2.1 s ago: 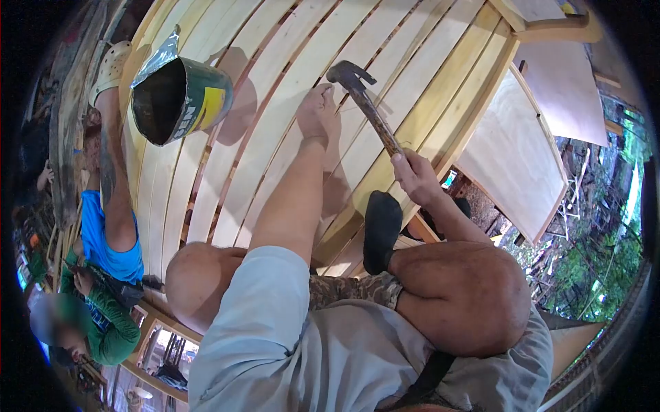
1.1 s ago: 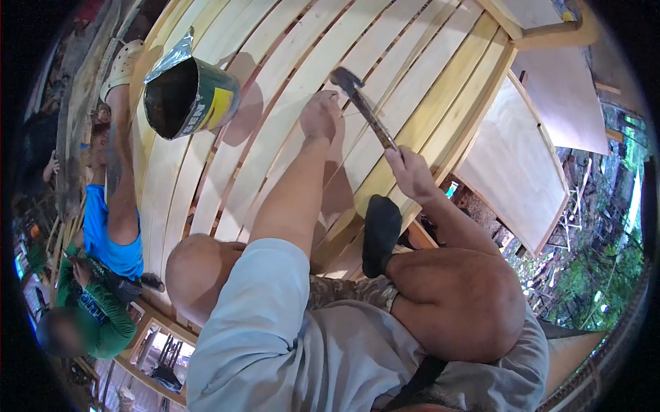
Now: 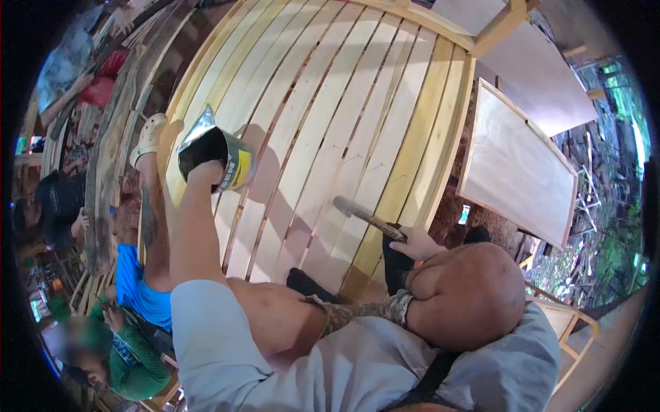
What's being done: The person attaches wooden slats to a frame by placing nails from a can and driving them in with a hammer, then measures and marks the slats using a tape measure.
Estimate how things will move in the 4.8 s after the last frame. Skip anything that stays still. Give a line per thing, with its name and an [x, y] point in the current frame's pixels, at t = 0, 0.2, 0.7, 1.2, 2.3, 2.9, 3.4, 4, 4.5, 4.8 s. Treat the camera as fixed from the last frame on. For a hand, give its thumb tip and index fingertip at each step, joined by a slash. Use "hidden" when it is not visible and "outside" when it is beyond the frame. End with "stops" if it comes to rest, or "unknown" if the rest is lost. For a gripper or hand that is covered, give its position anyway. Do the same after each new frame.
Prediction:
claw hammer with wooden handle: [369, 218] [366, 220] [367, 217] [372, 214] [336, 213] [361, 185] [354, 144] [337, 140] [337, 133] [341, 129]
open green and yellow tin can: [220, 160] [210, 184] [203, 190] [201, 188] stops
small metal nail: hidden hidden hidden hidden [196, 188] [307, 135] [308, 136] [307, 137] [303, 138] hidden
left hand: [217, 175]/[216, 173] [221, 184]/[222, 182] [206, 195]/[207, 192] [204, 182]/[205, 179] [190, 187]/[194, 183] [305, 136]/[302, 135] [305, 139]/[304, 136] [306, 138]/[306, 136] [302, 140]/[298, 136] [189, 157]/[190, 161]
right hand: [393, 242]/[400, 236] [392, 245]/[399, 240] [392, 243]/[399, 237] [387, 241]/[390, 230] [364, 224]/[366, 212] [392, 211]/[386, 203] [376, 173]/[375, 167] [359, 162]/[365, 161] [352, 163]/[356, 158] [356, 159]/[364, 163]

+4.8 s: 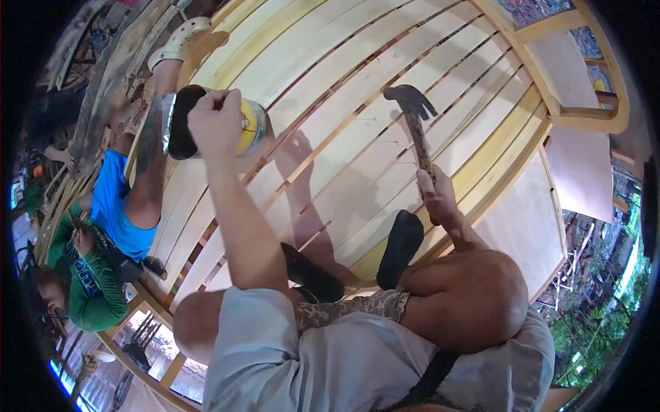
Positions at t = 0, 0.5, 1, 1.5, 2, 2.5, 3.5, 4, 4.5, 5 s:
claw hammer with wooden handle: [417, 132] [377, 194] [380, 189] [380, 187] [386, 185] [385, 196] [390, 112] [379, 113] [383, 122] [367, 190]
open green and yellow tin can: [229, 124] [225, 125] [227, 139] [222, 125] [222, 125] [222, 125] [222, 125] [222, 125] [222, 125] [222, 132]
small metal nail: hidden hidden hidden [206, 80] [341, 94] [349, 96] [350, 96] [346, 97] hidden hidden
left hand: [231, 91]/[229, 96] [230, 106]/[235, 111] [240, 128]/[235, 127] [210, 88]/[208, 80] [341, 96]/[342, 89] [346, 96]/[347, 92] [349, 96]/[350, 95] [350, 98]/[350, 97] [196, 118]/[199, 116] [236, 121]/[239, 121]
right hand: [418, 174]/[421, 179] [392, 229]/[399, 222] [391, 226]/[398, 223] [396, 228]/[398, 217] [404, 235]/[402, 226] [412, 229]/[415, 221] [410, 154]/[411, 157] [403, 155]/[409, 158] [399, 166]/[404, 169] [387, 227]/[397, 222]

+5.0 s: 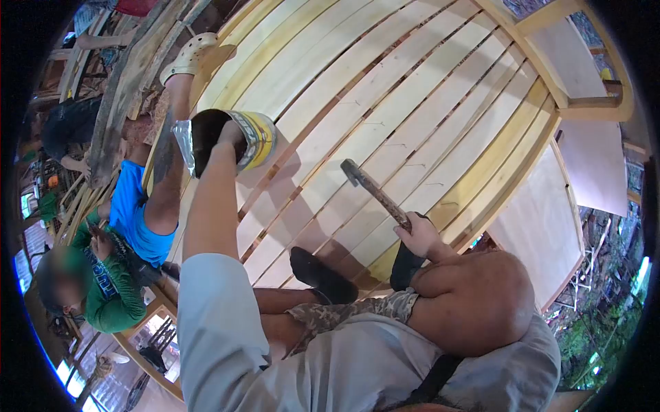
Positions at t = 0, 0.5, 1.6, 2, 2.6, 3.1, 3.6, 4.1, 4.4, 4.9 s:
claw hammer with wooden handle: [377, 194] [378, 191] [388, 180] [383, 104] [358, 94] [356, 84] [374, 86] [409, 91] [325, 105] [418, 111]
left hand: [249, 131]/[252, 131] [235, 129]/[229, 127] [322, 81]/[322, 78] [328, 82]/[328, 80] [328, 81]/[329, 80] [328, 90]/[327, 85] [292, 110]/[289, 107] [241, 144]/[243, 139] [245, 137]/[244, 131] [247, 139]/[247, 140]
right hand: [398, 230]/[408, 224] [397, 227]/[407, 222] [404, 223]/[409, 217] [404, 146]/[410, 147] [384, 127]/[391, 128] [379, 125]/[387, 130] [386, 120]/[383, 137] [424, 123]/[436, 144] [337, 241]/[327, 235] [422, 145]/[437, 144]

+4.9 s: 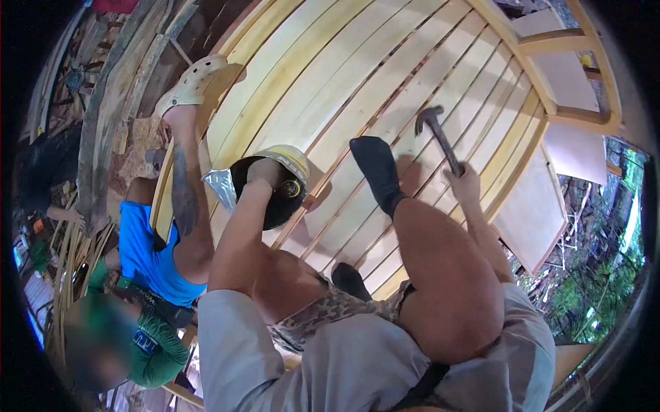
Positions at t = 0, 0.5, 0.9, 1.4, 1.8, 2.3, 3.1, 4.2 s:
claw hammer with wooden handle: [441, 139] [444, 118] [443, 118] [442, 117] [443, 117] [445, 119] [451, 129] [397, 107]
open green and yellow tin can: [269, 185] [244, 189] [238, 188] stops
small metal nail: hidden hidden hidden hidden [235, 188] [305, 116] [335, 89] [336, 89]
left hand: [278, 173]/[277, 172] [253, 175]/[251, 173] [243, 168]/[240, 172] [240, 182]/[236, 183] [239, 192]/[234, 186] [310, 116]/[305, 101] [331, 90]/[330, 87] [333, 91]/[336, 89]
right hand: [447, 172]/[456, 168] [449, 137]/[463, 128] unknown

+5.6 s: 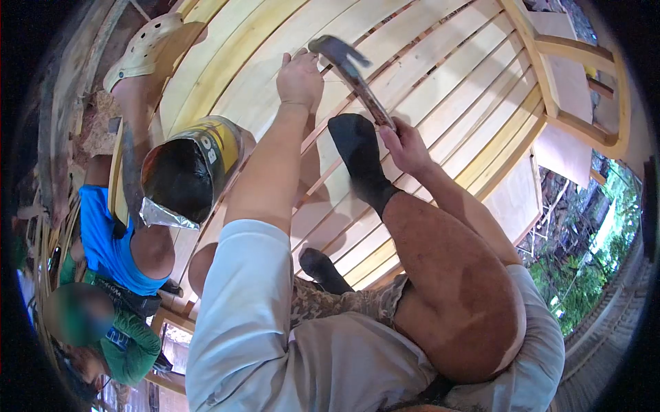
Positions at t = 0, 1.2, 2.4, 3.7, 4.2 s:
claw hammer with wooden handle: [359, 84] [379, 75] [371, 71] [381, 87] [351, 86]
left hand: [314, 62]/[318, 58] [309, 118]/[290, 119] [310, 119]/[292, 118] [303, 114]/[288, 115] [300, 114]/[286, 112]
right hand: [380, 125]/[384, 130] [385, 93]/[380, 104] [387, 105]/[389, 93] [380, 129]/[387, 122] [367, 124]/[374, 113]

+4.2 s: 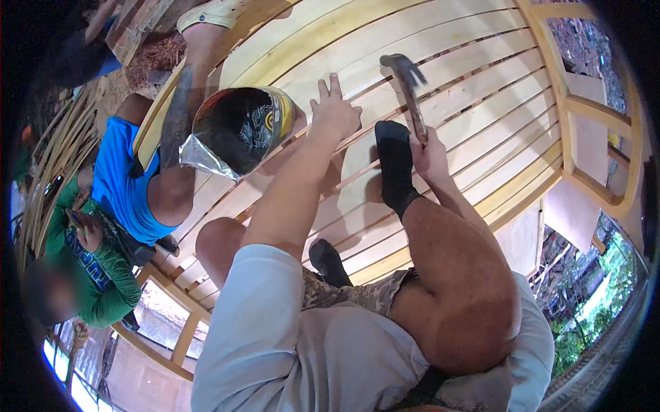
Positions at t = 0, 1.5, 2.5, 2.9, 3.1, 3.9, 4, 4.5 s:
claw hammer with wooden handle: [409, 98] [473, 122] [478, 113] [473, 114] [470, 121] [426, 67] [416, 56] [407, 64]
small metal nail: hidden [270, 121] [410, 138] [367, 52] [364, 38] stops
left hand: [357, 110]/[343, 105] [266, 120]/[268, 120] [416, 146]/[415, 137] [364, 53]/[364, 52] [360, 39]/[362, 37] [364, 42]/[366, 40] stops
right hand: [413, 134]/[421, 127] [461, 146]/[464, 149] [416, 144]/[414, 148] [454, 134]/[469, 124] [459, 154]/[473, 147] [425, 119]/[431, 121] [420, 109]/[422, 114] [411, 107]/[412, 112]

